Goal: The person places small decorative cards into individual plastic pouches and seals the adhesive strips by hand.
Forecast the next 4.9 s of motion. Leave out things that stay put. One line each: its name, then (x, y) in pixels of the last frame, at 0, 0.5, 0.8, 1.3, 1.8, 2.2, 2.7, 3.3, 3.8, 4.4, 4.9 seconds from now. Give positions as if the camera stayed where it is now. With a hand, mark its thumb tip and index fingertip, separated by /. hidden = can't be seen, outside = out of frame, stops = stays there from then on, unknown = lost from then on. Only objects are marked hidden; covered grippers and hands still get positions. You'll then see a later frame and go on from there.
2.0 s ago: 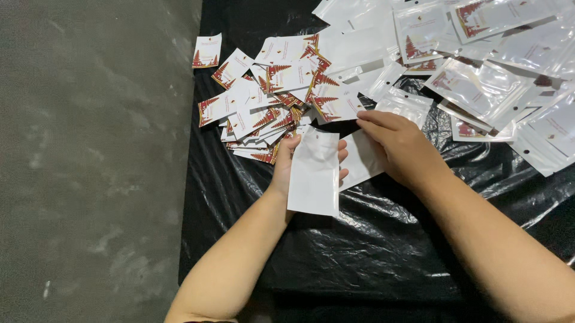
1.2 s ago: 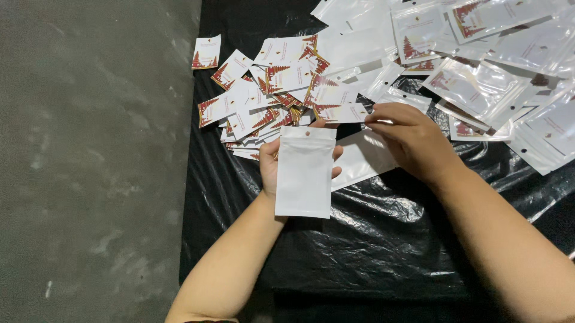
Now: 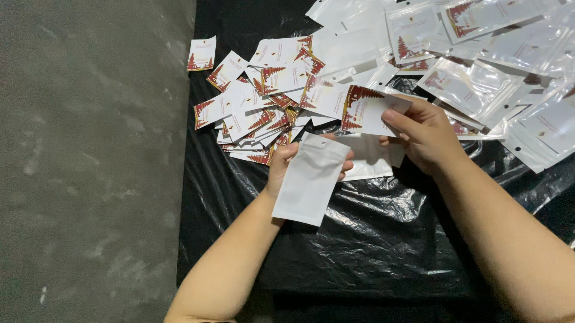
white plastic zip pouch: (311, 179) (305, 189) (307, 188) (310, 194) (316, 199) (317, 198) (312, 193) (308, 190) (308, 194) (313, 195) (313, 196)
white card with red temple print: (373, 112) (360, 151) (362, 161) (366, 162) (364, 165) (363, 168) (352, 159) (351, 156) (351, 153) (350, 164) (338, 170)
left hand: (296, 145)/(336, 133) (312, 150)/(348, 156) (317, 155)/(343, 153) (321, 161)/(343, 158) (329, 165)/(347, 162) (335, 163)/(351, 162) (321, 150)/(357, 162) (314, 143)/(353, 156) (316, 145)/(351, 153) (324, 152)/(355, 160) (320, 150)/(350, 156)
right hand: (382, 114)/(385, 109) (375, 138)/(366, 126) (378, 145)/(365, 137) (379, 145)/(366, 142) (383, 150)/(363, 146) (378, 150)/(361, 150) (368, 139)/(362, 130) (376, 139)/(369, 129) (359, 142)/(353, 132) (364, 143)/(353, 138) (350, 154)/(340, 143)

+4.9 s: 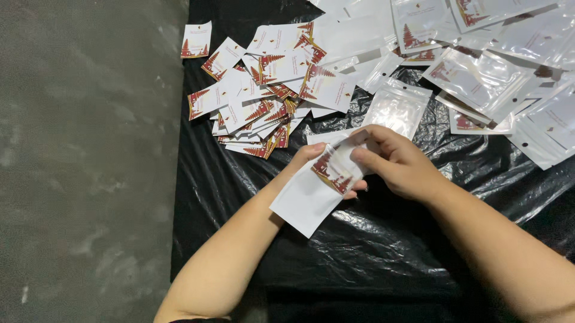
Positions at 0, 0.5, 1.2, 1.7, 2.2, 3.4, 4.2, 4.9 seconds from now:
white plastic zip pouch: (314, 190) (313, 182) (319, 177) (319, 182) (344, 165) (349, 175) (352, 172) (327, 139)
white card with red temple print: (341, 164) (337, 146) (324, 171) (316, 191) (341, 175) (349, 183) (354, 179) (330, 149)
white plastic zip pouch: (327, 138) (327, 138) (327, 138) (327, 138) (327, 138) (327, 138) (327, 138) (344, 150)
left hand: (322, 144)/(353, 149) (309, 135)/(339, 135) (315, 139)/(339, 138) (319, 142)/(337, 137) (325, 143)/(340, 136) (344, 150)/(337, 149) (335, 141)/(337, 158) (291, 119)/(309, 119)
right hand: (355, 147)/(345, 136) (343, 166)/(352, 120) (342, 167)/(343, 140) (343, 178)/(336, 164) (359, 148)/(358, 133) (350, 152)/(354, 145) (359, 141)/(359, 142) (341, 164)/(341, 144)

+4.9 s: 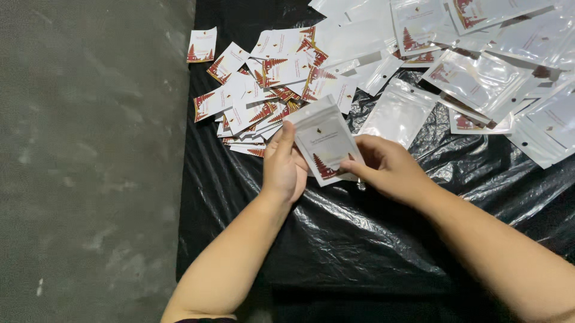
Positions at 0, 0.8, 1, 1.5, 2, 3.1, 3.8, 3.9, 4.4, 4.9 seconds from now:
white plastic zip pouch: (325, 141) (545, 148) stops
white card with red temple print: (328, 150) (555, 140) stops
white plastic zip pouch: (344, 146) (352, 159) (353, 162) (319, 161) (315, 165) (294, 153) (296, 155) (298, 156) (302, 158) (311, 173)
white card with red temple print: (330, 88) (330, 88) (330, 88) (330, 88) (330, 88) (334, 105) (347, 113) (363, 119) (357, 139) (373, 116)
left hand: (290, 121)/(308, 121) (366, 186)/(362, 141) (365, 190)/(364, 140) (288, 145)/(326, 112) (278, 143)/(326, 111) (265, 127)/(307, 112) (270, 130)/(311, 116) (273, 131)/(317, 117) (275, 132)/(311, 109) (303, 140)/(344, 147)
right hand: (340, 164)/(339, 146) (461, 76)/(449, 77) (429, 89)/(418, 93) (366, 136)/(360, 117) (365, 139)/(358, 118) (365, 132)/(359, 133) (385, 123)/(375, 127) (401, 117)/(397, 128) (367, 135)/(382, 103) (384, 119)/(389, 100)

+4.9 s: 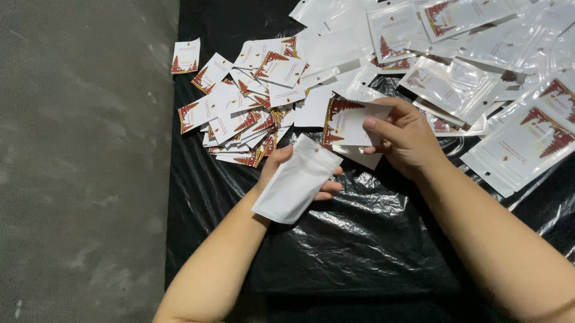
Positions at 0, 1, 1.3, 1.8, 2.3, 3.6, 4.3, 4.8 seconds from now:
white plastic zip pouch: (296, 179) (301, 188) (303, 190) (304, 189) (310, 187) (318, 179) stops
white card with red temple print: (355, 122) (354, 160) (355, 166) (340, 170) (329, 145) (330, 143) (324, 163) (321, 163)
left hand: (289, 147)/(329, 152) (315, 160)/(333, 158) (319, 164)/(336, 164) (318, 158)/(341, 167) (301, 150)/(333, 151) (308, 143)/(337, 152) (308, 144)/(333, 150) (305, 144)/(329, 148)
right hand: (365, 124)/(370, 106) (366, 149)/(354, 139) (367, 153)/(355, 146) (352, 157)/(339, 144) (344, 175)/(339, 116) (334, 168)/(337, 112) (332, 168)/(329, 133) (330, 164)/(330, 134)

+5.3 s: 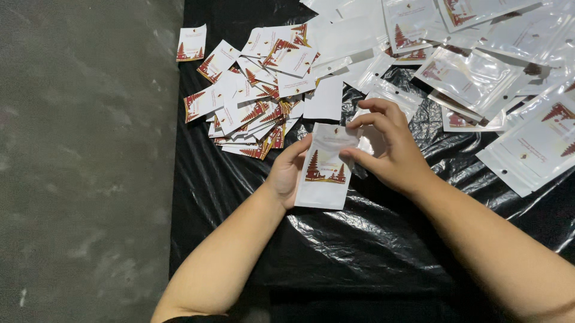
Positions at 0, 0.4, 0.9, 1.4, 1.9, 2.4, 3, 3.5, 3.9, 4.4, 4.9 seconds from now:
white plastic zip pouch: (326, 167) (325, 171) (323, 174) (322, 177) (324, 179) (341, 168) (342, 174) (345, 176) (347, 172) (355, 169) (340, 151)
white card with red temple print: (329, 155) (327, 164) (324, 170) (321, 183) (322, 189) (340, 177) (344, 181) (347, 184) (350, 180) (357, 178) (344, 160)
left hand: (312, 138)/(335, 141) (314, 140)/(339, 143) (312, 136)/(340, 139) (314, 139)/(340, 143) (319, 141)/(344, 146) (332, 148)/(343, 149) (338, 153)/(333, 148) (340, 151)/(333, 149) (336, 148)/(335, 144) (325, 140)/(332, 149) (306, 127)/(316, 137)
right hand: (341, 153)/(350, 126) (345, 158)/(352, 137) (344, 156)/(351, 144) (343, 161)/(346, 155) (343, 162)/(344, 159) (348, 151)/(352, 131) (345, 153)/(345, 149) (343, 150)/(345, 147) (344, 143)/(344, 146) (365, 125)/(352, 134) (347, 149)/(343, 144)

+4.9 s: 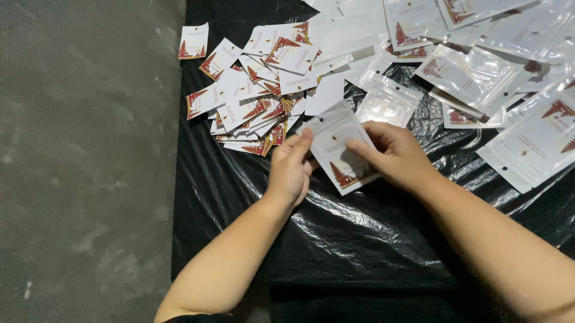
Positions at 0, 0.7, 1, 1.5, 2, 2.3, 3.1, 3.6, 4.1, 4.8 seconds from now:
white plastic zip pouch: (341, 148) (541, 34) (509, 49) (491, 63) (466, 67) stops
white card with red temple print: (346, 157) (527, 40) (497, 52) (478, 65) (456, 69) stops
white plastic zip pouch: (388, 106) (388, 106) (388, 106) (388, 106) (369, 132) (368, 139) (356, 174) (361, 195) (359, 199) (289, 153)
left hand: (308, 125)/(318, 135) (297, 130)/(310, 125) (300, 132)/(311, 126) (300, 133)/(313, 134) (283, 128)/(313, 133) (294, 130)/(316, 132) (321, 136)/(320, 129) (333, 145)/(328, 138) (349, 160)/(360, 155) (259, 114)/(301, 112)
right hand: (348, 146)/(345, 141) (519, 62)/(512, 66) (481, 69)/(466, 73) (470, 75)/(429, 81) (382, 127)/(373, 104) (375, 136)/(372, 104) (374, 127)/(375, 98) (342, 148)/(340, 131) (362, 138)/(362, 103) (346, 139)/(339, 124)

